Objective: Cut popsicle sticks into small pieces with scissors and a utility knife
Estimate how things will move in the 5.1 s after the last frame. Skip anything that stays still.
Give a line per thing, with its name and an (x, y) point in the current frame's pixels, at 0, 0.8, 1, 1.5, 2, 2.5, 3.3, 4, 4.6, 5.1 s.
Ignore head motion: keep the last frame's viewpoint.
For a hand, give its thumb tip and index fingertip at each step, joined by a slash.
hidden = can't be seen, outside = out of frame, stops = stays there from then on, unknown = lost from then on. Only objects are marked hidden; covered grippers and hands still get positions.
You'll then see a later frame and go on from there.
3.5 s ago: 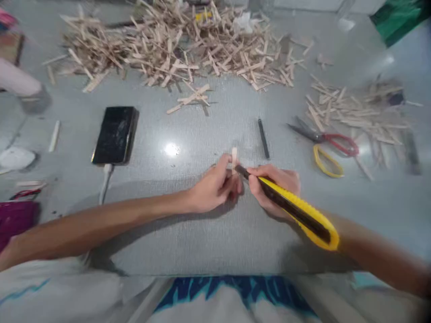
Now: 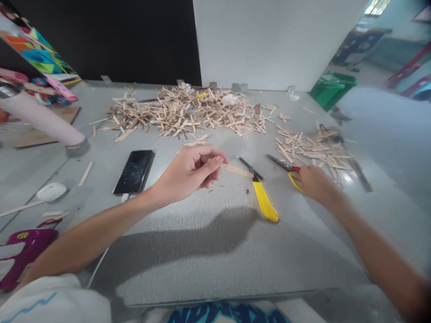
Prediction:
wooden popsicle stick: (236, 170) (225, 169) (225, 169) (220, 169) (221, 161) (227, 165) (225, 166) stops
scissors with red and yellow handles: hidden (261, 202) (258, 210) (258, 211) (258, 208) (261, 208) (257, 205) (260, 207) (258, 209) (253, 209)
left hand: (227, 160)/(225, 169) (220, 155)/(219, 168) (221, 157)/(221, 170) (220, 162)/(220, 173) (230, 161)/(231, 171) (231, 176)/(235, 174) (226, 179)/(229, 180) (223, 180)/(226, 184) (228, 181)/(228, 176) (230, 179)/(225, 176)

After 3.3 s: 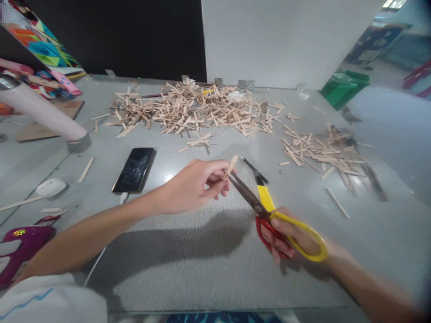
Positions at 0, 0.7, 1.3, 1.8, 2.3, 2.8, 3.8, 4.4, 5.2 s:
left hand: (230, 183)/(233, 184) (226, 184)/(230, 188) (232, 185)/(233, 181) (234, 183)/(229, 179) (232, 189)/(230, 185) (224, 193)/(221, 195) (227, 187)/(226, 188) (227, 188)/(225, 190) (224, 185)/(218, 192)
right hand: (268, 219)/(274, 246) (268, 216)/(278, 249) (271, 225)/(272, 254) (258, 223)/(269, 253) (261, 228)/(269, 249) (260, 223)/(272, 247) (261, 220)/(271, 247) (262, 222)/(273, 247) (259, 221)/(277, 249)

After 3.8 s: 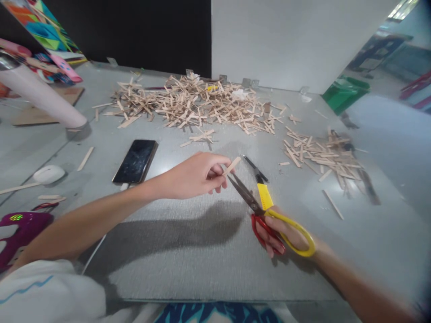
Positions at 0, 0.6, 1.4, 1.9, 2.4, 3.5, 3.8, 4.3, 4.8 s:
wooden popsicle stick: (230, 168) (232, 169) (232, 171) (233, 169) (217, 159) (228, 176) (229, 175) (225, 164) (232, 160)
scissors with red and yellow handles: (259, 211) (261, 212) (259, 212) (260, 212) (259, 205) (253, 214) (251, 212) (252, 202) (258, 203)
left hand: (229, 182)/(228, 183) (229, 183)/(227, 185) (226, 180)/(221, 186) (225, 180)/(226, 184) (210, 170)/(209, 174) (218, 184)/(212, 190) (219, 184)/(214, 189) (219, 171)/(217, 179) (227, 165)/(236, 171)
right hand: (261, 216)/(268, 243) (262, 217)/(271, 242) (258, 217)/(274, 244) (263, 213)/(276, 245) (260, 210)/(269, 238) (254, 219)/(270, 242) (252, 213)/(265, 239) (252, 205)/(259, 229) (264, 209)/(261, 233)

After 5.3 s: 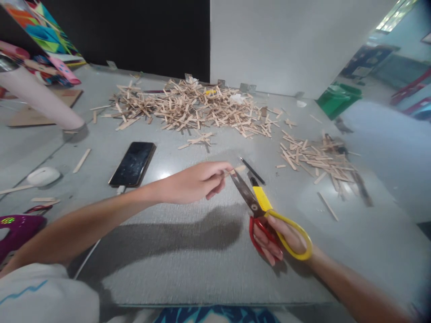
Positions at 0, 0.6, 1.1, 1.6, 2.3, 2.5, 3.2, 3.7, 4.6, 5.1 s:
wooden popsicle stick: (236, 170) (232, 175) (229, 175) (231, 177) (229, 172) (229, 167) (235, 173) (234, 173) (228, 167) (229, 171)
left hand: (227, 177)/(228, 186) (221, 180)/(237, 170) (218, 179)/(232, 172) (219, 180)/(232, 176) (220, 176)/(226, 180) (221, 169)/(220, 181) (231, 178)/(222, 190) (227, 175)/(228, 187) (227, 178)/(224, 175) (229, 185)/(227, 180)
right hand: (263, 214)/(265, 243) (263, 207)/(271, 242) (256, 213)/(271, 242) (264, 210)/(271, 242) (262, 208)/(274, 239) (265, 207)/(273, 239) (267, 211)/(272, 245) (263, 210)/(272, 242) (262, 219)/(258, 248) (257, 220)/(261, 254)

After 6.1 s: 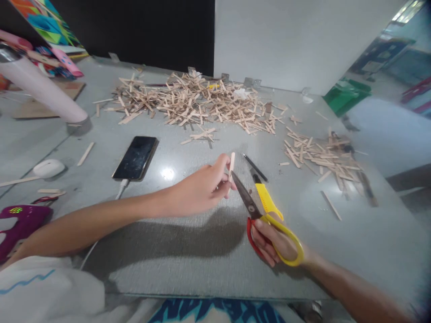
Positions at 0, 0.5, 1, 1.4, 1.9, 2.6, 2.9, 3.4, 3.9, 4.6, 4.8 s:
wooden popsicle stick: (232, 167) (231, 165) (231, 166) (231, 166) (230, 167) (245, 143) (238, 156) (243, 158) (242, 158) (241, 162) (241, 153)
scissors with red and yellow handles: (254, 213) (253, 210) (254, 211) (254, 212) (252, 215) (262, 200) (266, 207) (259, 213) (260, 209) (258, 206) (262, 206)
left hand: (232, 186)/(231, 177) (232, 183)/(228, 178) (233, 185)/(232, 179) (231, 184)/(229, 182) (225, 188)/(229, 184) (234, 162)/(229, 170) (225, 170)/(234, 174) (232, 174)/(241, 171) (235, 174)/(241, 172) (229, 171)/(236, 176) (231, 151)/(235, 164)
right hand: (252, 217)/(264, 250) (253, 220)/(258, 242) (252, 219)/(262, 245) (250, 221)/(266, 247) (248, 225)/(266, 251) (255, 211)/(269, 247) (261, 218)/(271, 246) (263, 222)/(265, 252) (263, 214)/(268, 249) (256, 212)/(263, 242) (259, 214)/(265, 241)

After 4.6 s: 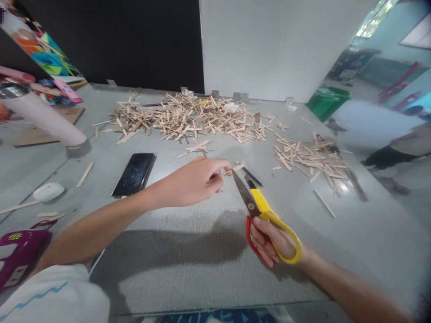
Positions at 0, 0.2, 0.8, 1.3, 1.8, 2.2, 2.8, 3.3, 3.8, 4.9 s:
wooden popsicle stick: (234, 170) (232, 162) (235, 156) (236, 159) (232, 162) (231, 168) (231, 169) (231, 169) (230, 170) (227, 164)
scissors with red and yellow handles: (254, 211) (257, 210) (257, 217) (257, 216) (257, 216) (255, 220) (254, 221) (253, 220) (254, 220) (250, 213)
left hand: (223, 180)/(230, 183) (223, 161)/(228, 173) (225, 157)/(235, 163) (227, 156)/(237, 172) (239, 170)/(231, 171) (237, 185)/(232, 176) (236, 186)/(233, 173) (238, 188)/(237, 175) (233, 190)/(238, 179) (214, 175)/(225, 174)
right hand: (251, 217)/(262, 246) (255, 217)/(263, 244) (255, 230)/(264, 256) (255, 227)/(262, 252) (261, 230)/(260, 253) (259, 236)/(259, 256) (252, 229)/(261, 256) (246, 230)/(264, 263) (246, 231)/(261, 255) (248, 217)/(263, 247)

